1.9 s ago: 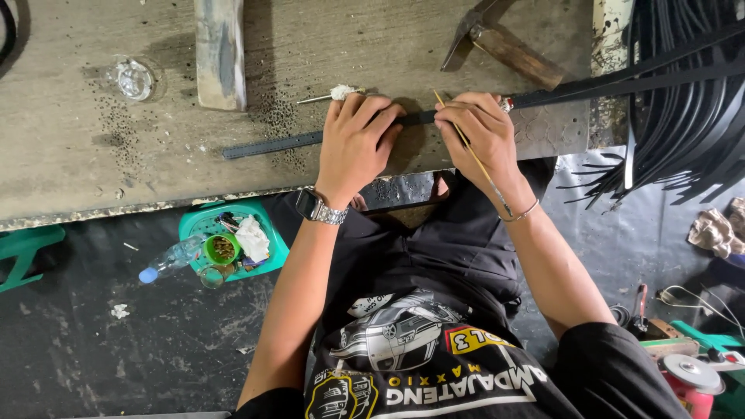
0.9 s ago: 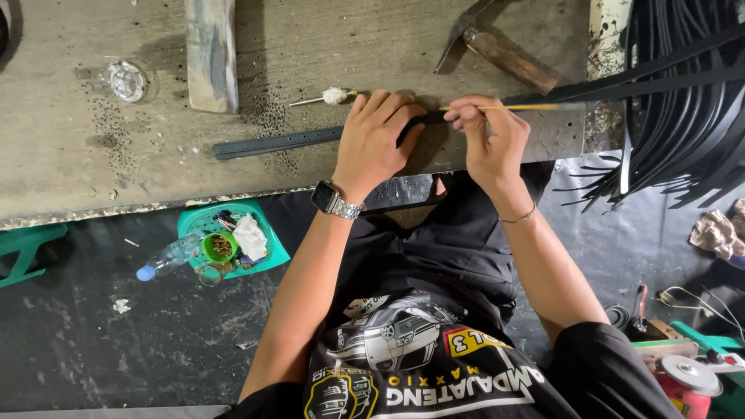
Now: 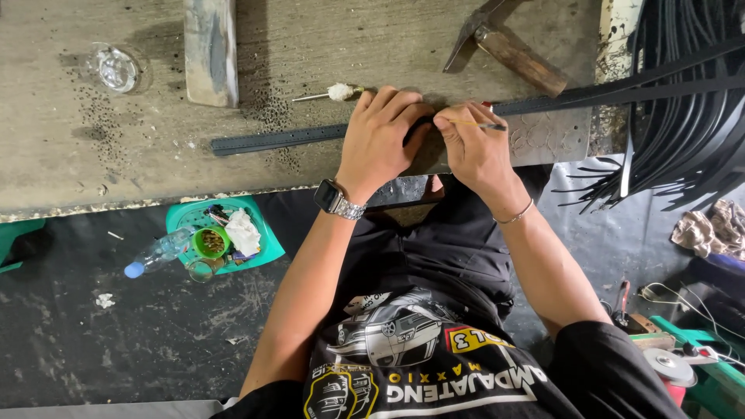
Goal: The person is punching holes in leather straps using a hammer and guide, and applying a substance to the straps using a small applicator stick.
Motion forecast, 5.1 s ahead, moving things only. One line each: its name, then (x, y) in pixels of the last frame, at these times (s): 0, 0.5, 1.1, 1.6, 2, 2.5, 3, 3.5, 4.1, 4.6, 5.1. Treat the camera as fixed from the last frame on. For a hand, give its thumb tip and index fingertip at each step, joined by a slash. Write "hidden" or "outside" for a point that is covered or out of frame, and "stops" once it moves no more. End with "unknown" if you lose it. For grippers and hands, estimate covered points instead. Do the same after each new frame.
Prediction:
thin wooden applicator stick: (480, 125) (505, 93) (494, 103) (475, 114) (471, 113) (555, 107) (606, 139) (599, 124) (589, 62) (503, 28) (491, 18)
black leather strap: (518, 108) (524, 108) (514, 110) (510, 112) (509, 114) (458, 122) (502, 117) (487, 127) (485, 124) (472, 126) (467, 140)
black leather guide strap with holes: (518, 104) (524, 102) (514, 105) (510, 106) (509, 108) (459, 116) (504, 110) (515, 98) (480, 100) stops
left hand: (432, 118)/(430, 109) (425, 122)/(424, 112) (424, 122)/(419, 115) (422, 126)/(418, 114) (411, 130)/(405, 120) (417, 125)/(404, 120) (419, 125)/(416, 114) (409, 106)/(420, 95) (271, 154)/(279, 144) (279, 156)/(281, 147) (280, 158)/(278, 159)
right hand: (437, 116)/(437, 122) (447, 108)/(445, 115) (434, 114)/(429, 120) (423, 119)/(425, 123) (424, 121)/(425, 126) (499, 98)/(486, 106) (556, 113)/(530, 111) (540, 114)/(514, 122) (535, 113)/(511, 144) (503, 60)/(520, 31) (477, 145)/(482, 134)

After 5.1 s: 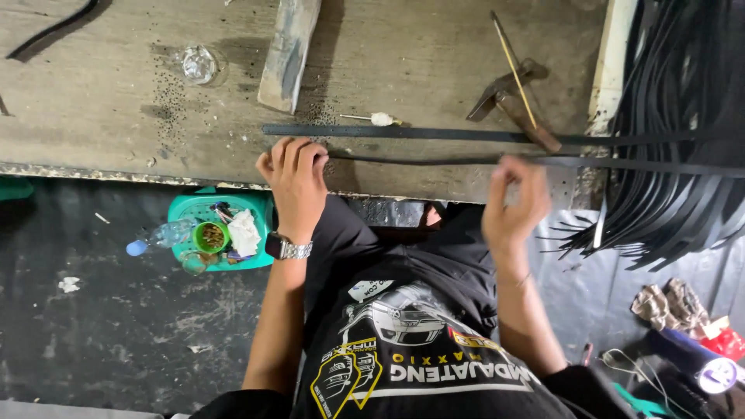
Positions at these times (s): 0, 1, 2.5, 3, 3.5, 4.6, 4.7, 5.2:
metal hole punch with white wrapping: (377, 119) (377, 119) (377, 119) (377, 119) (377, 119) (402, 121) (403, 121) (408, 126)
black leather strap: (489, 161) (560, 156) (401, 85) (427, 100) (432, 108) (434, 102) stops
left hand: (329, 148)/(325, 149) (422, 205)/(423, 204) (381, 144)/(383, 153) (416, 162)/(409, 161) (381, 135)/(380, 115) (408, 138)/(411, 107) (410, 135)/(413, 111) (419, 131)/(419, 116)
right hand: (494, 168)/(498, 161) (655, 140)/(616, 136) (394, 236)/(388, 213) (429, 207)/(430, 197) (423, 170)/(429, 137) (421, 171)/(433, 132) stops

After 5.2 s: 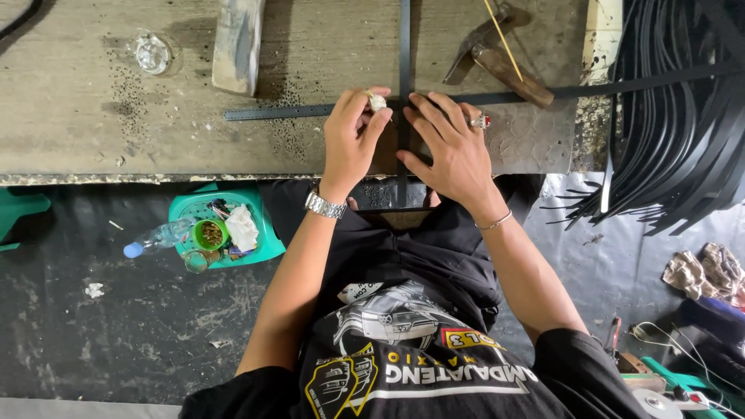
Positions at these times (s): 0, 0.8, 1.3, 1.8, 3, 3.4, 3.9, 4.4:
metal hole punch with white wrapping: (377, 104) (385, 105) (388, 108) (358, 96) (394, 112) (401, 118) stops
left hand: (387, 108)/(388, 91) (390, 113)/(393, 87) (393, 115)/(396, 91) (361, 102)/(362, 78) (395, 115)/(405, 100) (399, 125)/(413, 106) stops
right hand: (396, 148)/(405, 108) (403, 153)/(408, 120) (403, 153)/(405, 116) (401, 155)/(404, 112) (394, 150)/(404, 111) (436, 123)/(442, 93) (498, 74)/(512, 47) (477, 102)/(487, 96)

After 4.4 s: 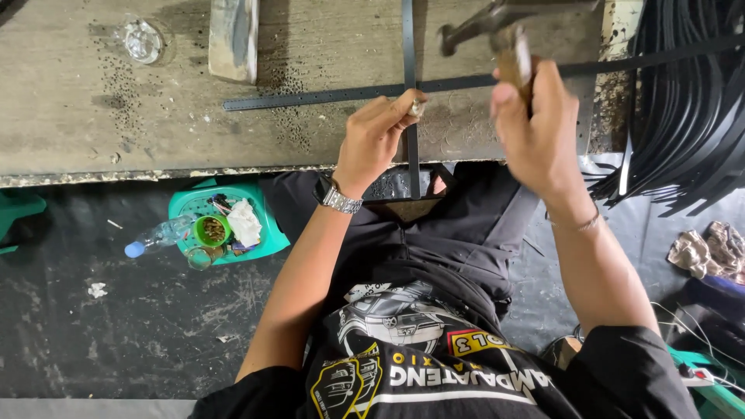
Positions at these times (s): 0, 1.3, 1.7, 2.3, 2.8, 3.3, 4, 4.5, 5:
wooden-handled hammer: (512, 52) (543, 30) (528, 32) stops
metal hole punch with white wrapping: (416, 108) (418, 111) (410, 106) (398, 87) (401, 92) (412, 101) (400, 88) (399, 89) (392, 85)
left hand: (415, 112)/(426, 93) (413, 120)/(427, 100) (411, 109)/(413, 84) (396, 91)/(404, 69) (400, 93)/(408, 72) (408, 102)/(417, 84) (398, 100)/(398, 68) (395, 102)/(397, 68) (393, 98)/(390, 65)
right hand: (495, 88)/(504, 81) (530, 54)/(553, 8) (410, 136)/(419, 108) (403, 145)/(415, 105) (404, 144)/(414, 105) (403, 146)/(418, 108) (413, 150)/(416, 112) stops

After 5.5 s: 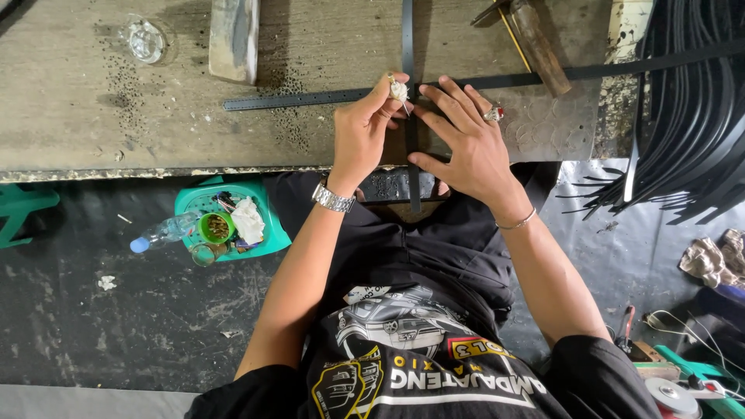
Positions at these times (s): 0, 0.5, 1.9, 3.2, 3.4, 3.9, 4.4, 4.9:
wooden-handled hammer: (533, 35) (533, 35) (533, 35) (459, 137) (499, 133) (556, 49) (563, 25) (563, 25)
metal hole punch with white wrapping: (399, 92) (403, 93) (412, 108) (410, 111) (413, 112) (413, 114) (409, 109) (392, 98)
left hand: (398, 105)/(399, 71) (398, 107)/(402, 73) (410, 108)/(419, 92) (408, 113)/(417, 92) (411, 115)/(418, 97) (413, 116)/(421, 97) (408, 112)/(413, 93) (390, 102)/(395, 78)
right hand: (412, 155)/(417, 111) (412, 154)/(415, 110) (405, 154)/(421, 114) (455, 150)/(477, 138) (483, 160)/(498, 147) (540, 67)/(568, 48) (408, 142)/(420, 100) (405, 150)/(416, 104)

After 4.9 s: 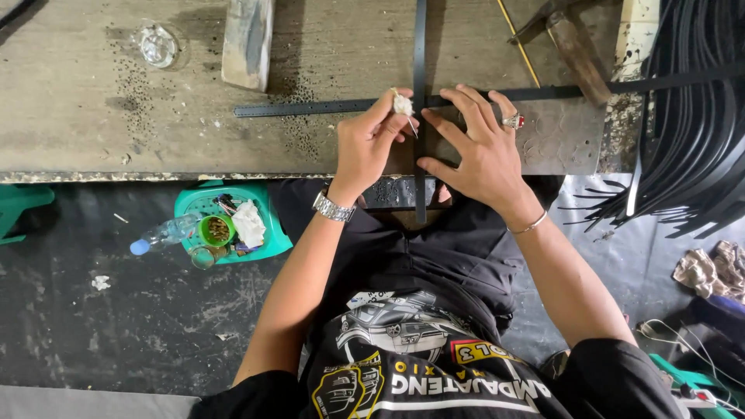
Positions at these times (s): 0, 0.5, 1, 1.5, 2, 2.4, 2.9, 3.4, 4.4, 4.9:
wooden-handled hammer: (572, 44) (572, 44) (572, 44) (572, 44) (554, 66) (475, 156) (476, 159) (529, 89) (556, 39) (556, 39)
metal hole punch with white wrapping: (404, 107) (417, 116) (421, 129) (427, 132) (423, 136) (422, 140) (421, 142) (424, 137) (401, 97) (409, 107)
left hand: (402, 111)/(407, 88) (421, 125)/(426, 97) (423, 131)/(427, 110) (419, 143)/(437, 120) (418, 142)/(432, 120) (421, 138)/(430, 117) (420, 139)/(429, 118) (422, 141)/(429, 121) (400, 101)/(404, 77) (416, 114)/(421, 89)
right hand: (413, 158)/(425, 114) (413, 157)/(428, 115) (417, 157)/(429, 115) (551, 64)/(579, 32) (533, 92)/(552, 86) (467, 175)/(485, 153) (474, 181)/(488, 160) (516, 113)/(542, 89) (412, 150)/(421, 111) (415, 150)/(423, 113)

